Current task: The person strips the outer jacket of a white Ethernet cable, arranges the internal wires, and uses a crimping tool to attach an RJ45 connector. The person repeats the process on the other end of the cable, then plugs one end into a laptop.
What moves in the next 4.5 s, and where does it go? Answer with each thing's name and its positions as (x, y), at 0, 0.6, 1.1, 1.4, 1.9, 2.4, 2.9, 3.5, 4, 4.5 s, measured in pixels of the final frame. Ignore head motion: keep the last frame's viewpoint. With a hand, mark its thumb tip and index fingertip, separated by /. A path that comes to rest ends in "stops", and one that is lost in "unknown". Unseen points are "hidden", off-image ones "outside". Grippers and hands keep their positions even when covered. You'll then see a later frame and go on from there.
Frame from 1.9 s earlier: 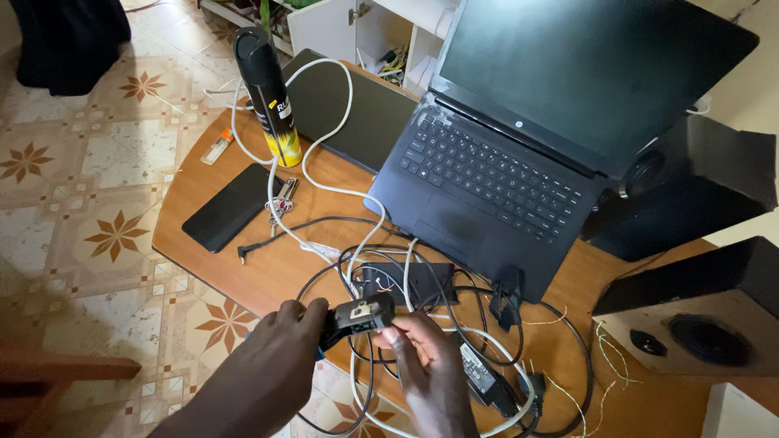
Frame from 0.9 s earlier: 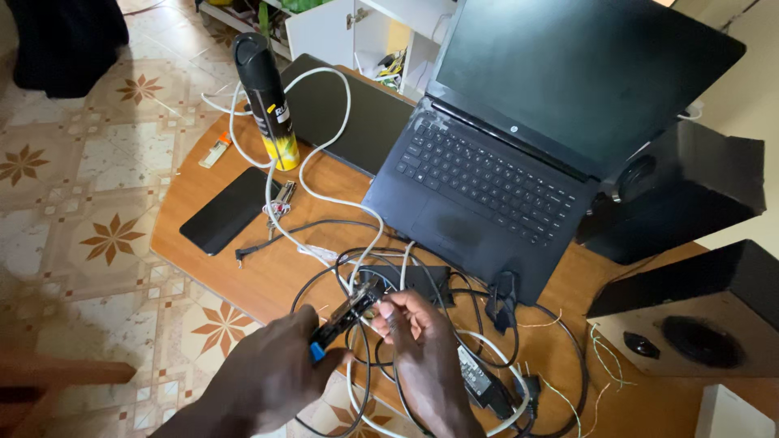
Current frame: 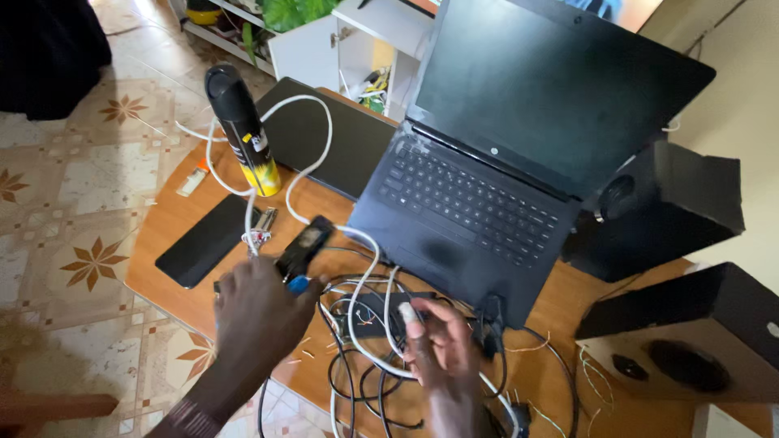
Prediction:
blue-handled crimping tool: (298, 259) (232, 288) (272, 274) stops
white Ethernet cable: (298, 213) (286, 194) (318, 206) (423, 94) (488, 42) outside outside outside (203, 77) outside
left hand: (319, 284)/(268, 277) (267, 286)/(202, 314) (360, 286)/(372, 240) (348, 73)/(355, 67) (311, 19)/(319, 17) outside outside outside outside (331, 109)/(327, 116)
right hand: (413, 325)/(416, 307) (512, 211)/(506, 193) (467, 137)/(453, 121) (656, 77)/(639, 67) outside outside unknown

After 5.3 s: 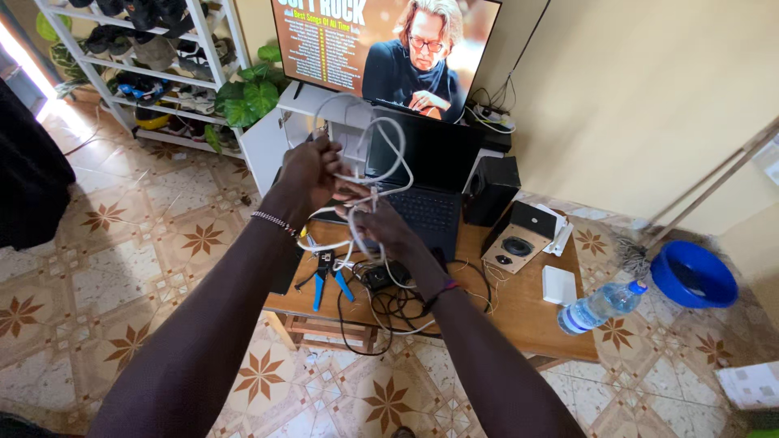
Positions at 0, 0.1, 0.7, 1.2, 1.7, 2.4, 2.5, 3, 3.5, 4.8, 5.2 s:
white Ethernet cable: (371, 179) (367, 181) (372, 179) (436, 187) (454, 158) (388, 209) (382, 210) (391, 174) (434, 74) (410, 200) (423, 229)
left hand: (324, 137)/(334, 146) (318, 131)/(330, 143) (314, 170)/(324, 176) (324, 171)/(338, 178) (347, 261)/(347, 256) (376, 162)/(373, 160) (381, 144)/(373, 147) (301, 137)/(310, 139) (379, 248)/(386, 216) (303, 136)/(330, 145) (192, 142)/(210, 145)
right hand: (352, 210)/(348, 190) (342, 198)/(339, 188) (411, 147)/(404, 151) (453, 145)/(455, 167) (540, 100)/(525, 110) (384, 221)/(377, 210) (376, 218)/(366, 215) (390, 155)/(392, 152) (475, 44)/(463, 41) (425, 144)/(421, 157) (450, 229)/(448, 236)

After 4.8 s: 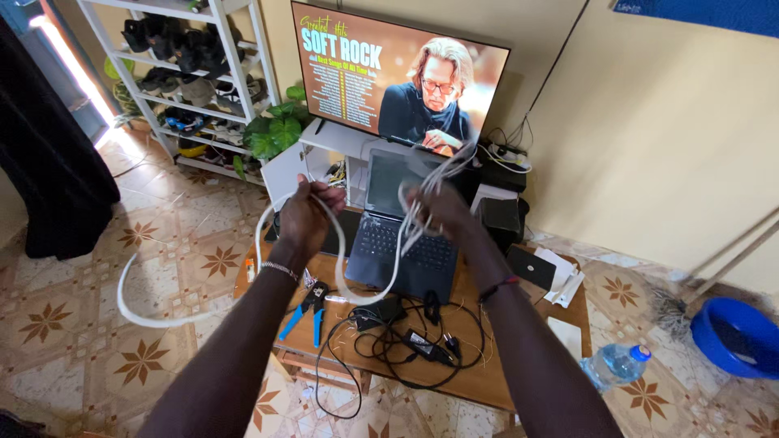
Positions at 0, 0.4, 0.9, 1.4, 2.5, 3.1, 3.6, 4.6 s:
white Ethernet cable: (399, 243) (417, 271) (394, 274) (357, 263) (355, 234) (352, 238) (417, 281) (419, 297)
left hand: (299, 177)/(325, 185) (204, 174)/(219, 178) (312, 223)/(311, 223) (330, 234)/(331, 235) (349, 242)/(355, 248) (336, 234)/(342, 239) (402, 232)/(403, 241) (395, 227)/(387, 238)
right hand: (419, 189)/(415, 201) (448, 272)/(446, 279) (392, 292)/(399, 291) (379, 256)/(384, 258) (361, 254)/(354, 258) (370, 239)/(369, 241) (474, 268)/(473, 264) (470, 260)/(468, 260)

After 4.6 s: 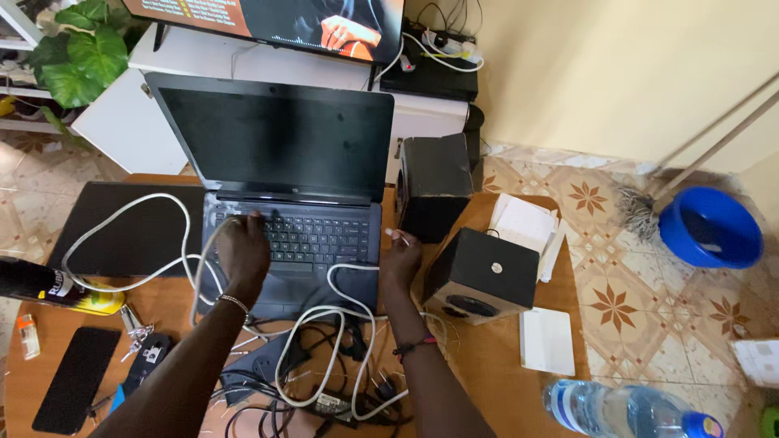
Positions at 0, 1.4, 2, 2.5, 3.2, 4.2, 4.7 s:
white Ethernet cable: (319, 311) (306, 319) (299, 323) (300, 323) (303, 326) (303, 321) (271, 325)
left hand: (257, 212)/(251, 229) (237, 213)/(207, 211) (237, 213)/(207, 210) (235, 215)/(202, 209) (237, 216)/(206, 208) (240, 216)/(211, 207) (243, 210)/(249, 215)
right hand: (394, 233)/(392, 233) (391, 232)/(391, 231) (392, 232)/(389, 228) (391, 230)/(385, 233) (387, 230)/(392, 232) (390, 226)/(390, 229) (232, 209)/(254, 159)

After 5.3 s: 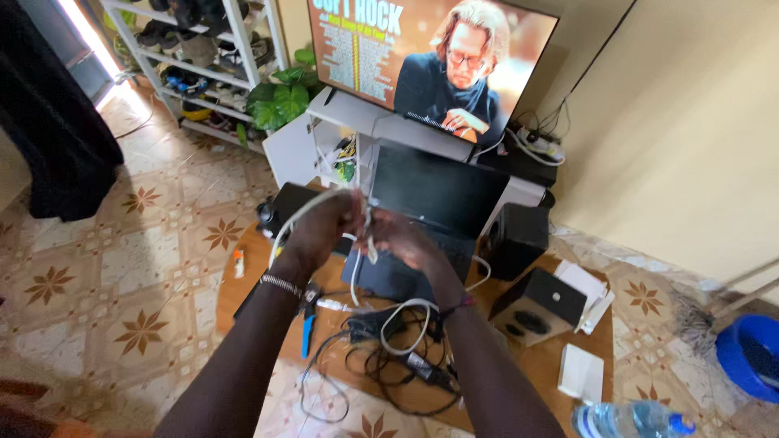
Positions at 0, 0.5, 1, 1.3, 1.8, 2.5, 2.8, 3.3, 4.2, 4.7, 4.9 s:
blue-handled crimping tool: (308, 310) (308, 310) (308, 310) (308, 310) (308, 310) (308, 310) (288, 306) (242, 326) (320, 316) stops
white Ethernet cable: (363, 262) (368, 259) (373, 267) (376, 275) (383, 257) (355, 255) (354, 243) (356, 241) (366, 245) stops
left hand: (350, 207)/(358, 218) (282, 210)/(294, 214) (307, 228)/(312, 216) (325, 233)/(317, 220) (323, 253)/(326, 248) (284, 276)/(275, 282) (302, 329)/(271, 309) (265, 332)/(265, 321) (316, 334)/(300, 300) stops
right hand: (361, 231)/(355, 226) (382, 246)/(378, 236) (371, 244)/(362, 252) (379, 264)/(370, 267) (357, 292)/(366, 296) (353, 276)/(345, 278) (348, 281)/(340, 277) (331, 298)/(327, 299) (348, 329)/(343, 324) (342, 320)/(335, 319) (343, 316)/(336, 319)

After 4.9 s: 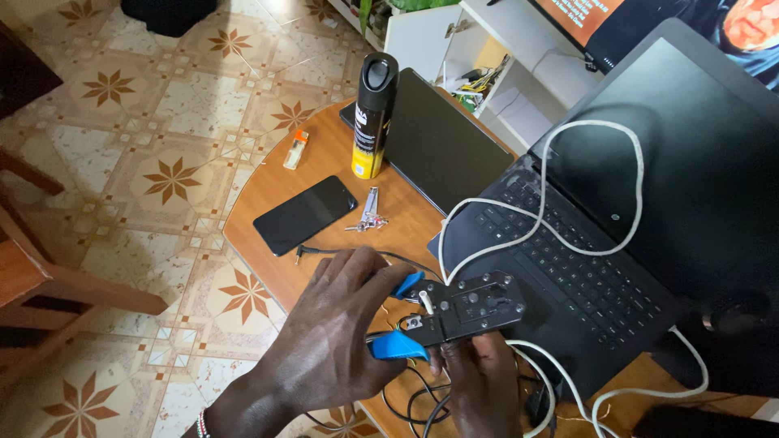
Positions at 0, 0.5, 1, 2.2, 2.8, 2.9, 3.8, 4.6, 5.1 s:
blue-handled crimping tool: (435, 318) (448, 324) (457, 337) (356, 243) (363, 256) stops
white Ethernet cable: (537, 224) (538, 224) (534, 226) (543, 220) (543, 221) (543, 222) (553, 220) (551, 239) (540, 256)
left hand: (400, 352)/(406, 268) (415, 353)/(417, 270) (406, 353)/(425, 274) (375, 287)/(340, 247) (407, 288)/(389, 299) (417, 275)/(407, 297) (395, 280)/(401, 296) (432, 285)/(432, 315) (401, 250)/(415, 266)
right hand: (446, 325)/(430, 322) (443, 327)/(434, 331) (448, 333)/(439, 324) (436, 318)/(433, 311) (426, 320)/(416, 317) (421, 320)/(411, 319) (425, 308)/(410, 309) (446, 323)/(430, 329) (445, 271)/(435, 280)

